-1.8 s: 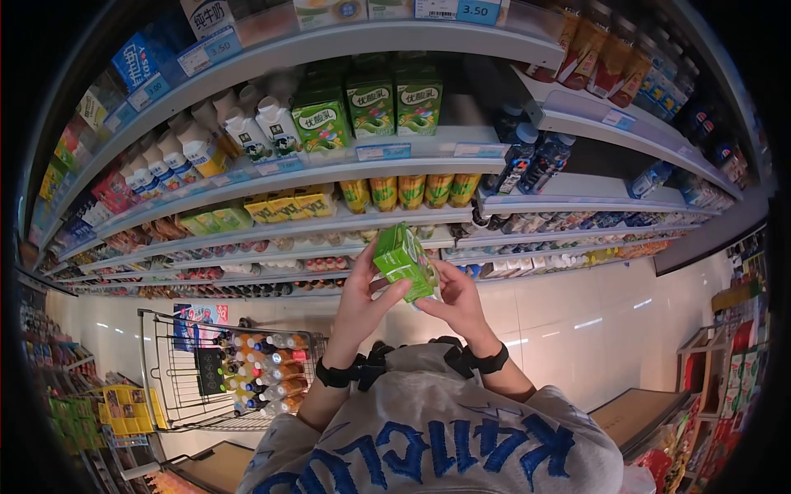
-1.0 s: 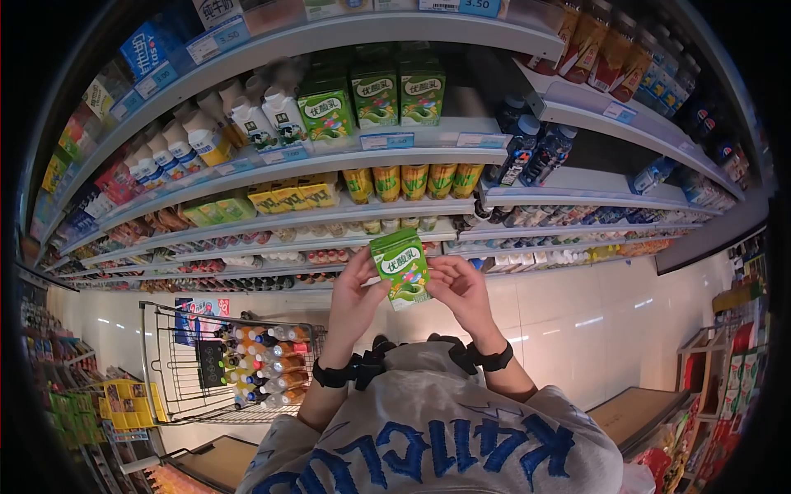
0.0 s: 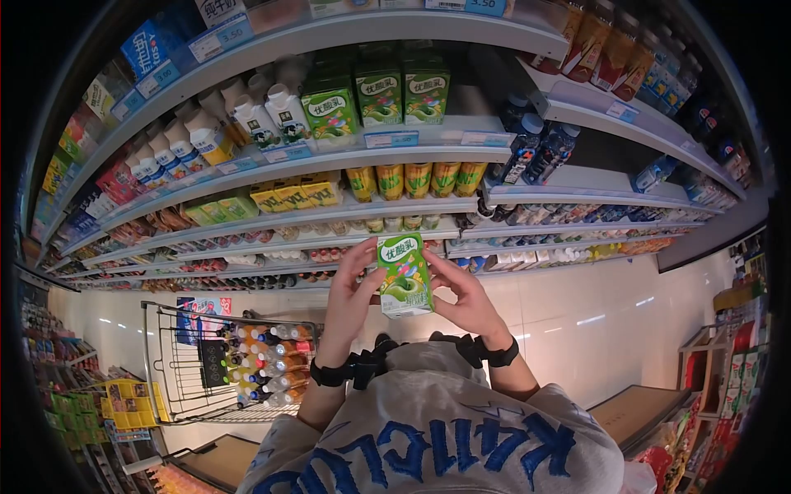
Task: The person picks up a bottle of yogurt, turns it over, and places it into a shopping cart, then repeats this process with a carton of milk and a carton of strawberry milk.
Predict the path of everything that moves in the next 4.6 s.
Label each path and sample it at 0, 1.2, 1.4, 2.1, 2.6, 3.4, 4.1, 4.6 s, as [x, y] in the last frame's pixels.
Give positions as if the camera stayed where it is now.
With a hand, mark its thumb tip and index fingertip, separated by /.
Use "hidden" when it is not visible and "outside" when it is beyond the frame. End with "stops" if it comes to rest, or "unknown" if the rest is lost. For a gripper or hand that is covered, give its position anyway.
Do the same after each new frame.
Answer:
green yogurt drink carton: [404, 274] [399, 258] [418, 208] [380, 102] stops
left hand: [382, 268]/[373, 239] [380, 255]/[380, 223] [394, 223]/[379, 182] [394, 160]/[358, 124] [400, 160]/[359, 124] [417, 217]/[392, 179] [364, 354]/[336, 339] [281, 436]/[264, 424]
right hand: [428, 297]/[423, 253] [423, 276]/[429, 231] [427, 233]/[445, 180] [397, 118]/[406, 84] [396, 120]/[404, 91] [427, 196]/[429, 162] [381, 367]/[371, 356] [311, 432]/[306, 422]

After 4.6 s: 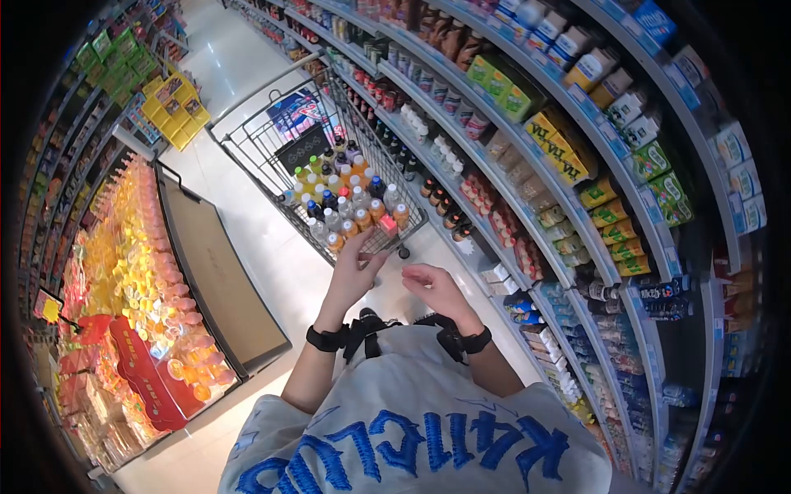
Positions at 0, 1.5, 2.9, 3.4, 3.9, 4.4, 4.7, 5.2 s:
red strawberry yogurt drink carton: [388, 225] hidden [452, 284] [572, 321] [612, 329] [635, 297] [637, 285] [636, 293]
left hand: [387, 257]/[375, 232] [375, 215]/[382, 216] [451, 294]/[457, 274] [584, 322]/[584, 304] [623, 330]/[623, 311] [644, 291]/[646, 275] [642, 291]/[648, 267] [651, 304]/[653, 280]
right hand: [406, 283]/[405, 272] [385, 226]/[386, 214] [475, 300]/[480, 272] [577, 349]/[584, 327] [613, 357]/[623, 336] [633, 323]/[642, 306] [635, 308]/[647, 294] [637, 322]/[644, 301]

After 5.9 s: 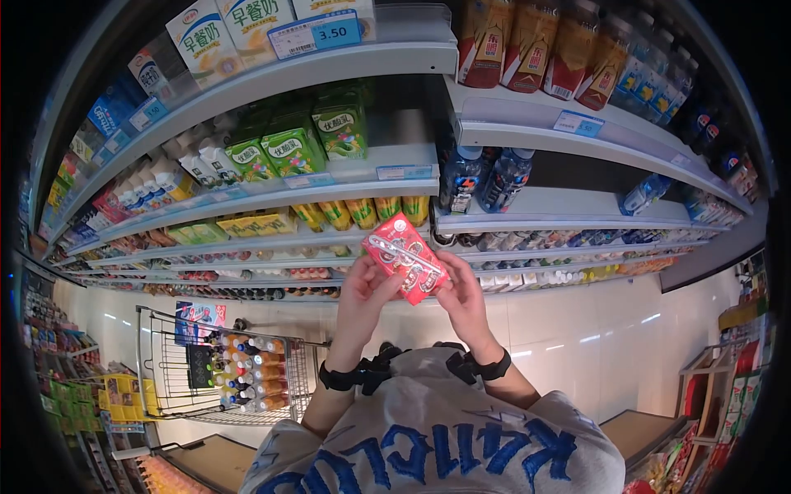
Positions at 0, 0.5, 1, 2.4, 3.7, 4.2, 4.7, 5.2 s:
red strawberry yogurt drink carton: [405, 258] [418, 258] [406, 255] [414, 266] [367, 275] [374, 248] [395, 161] [404, 131]
left hand: [398, 276]/[390, 255] [404, 278]/[394, 247] [406, 277]/[387, 241] [388, 285]/[374, 244] [331, 261]/[342, 241] [349, 267]/[340, 218] [366, 177]/[349, 147] [386, 158]/[376, 136]
right hand: [433, 294]/[436, 255] [434, 288]/[433, 258] [415, 295]/[429, 257] [432, 287]/[435, 261] [378, 295]/[390, 256] [409, 266]/[407, 232] [419, 177]/[416, 147] [409, 176]/[432, 127]

